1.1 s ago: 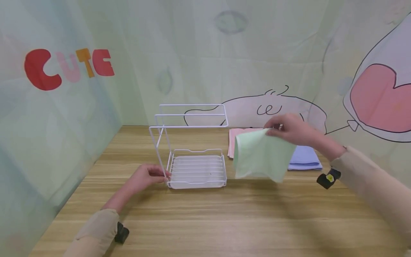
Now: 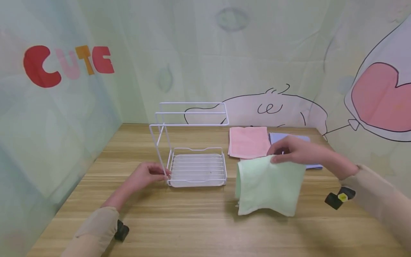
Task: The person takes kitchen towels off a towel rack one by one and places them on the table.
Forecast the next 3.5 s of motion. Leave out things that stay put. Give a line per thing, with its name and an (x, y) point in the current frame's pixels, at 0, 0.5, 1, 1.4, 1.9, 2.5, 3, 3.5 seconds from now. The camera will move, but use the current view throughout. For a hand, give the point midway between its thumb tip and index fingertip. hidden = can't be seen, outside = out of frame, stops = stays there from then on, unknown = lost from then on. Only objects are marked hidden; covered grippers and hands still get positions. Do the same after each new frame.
light green towel: (270, 184) (261, 186) (260, 188) (261, 188) (260, 188) (260, 183) stops
right hand: (260, 161) (249, 160) (249, 162) (255, 166) (262, 169) (261, 162) stops

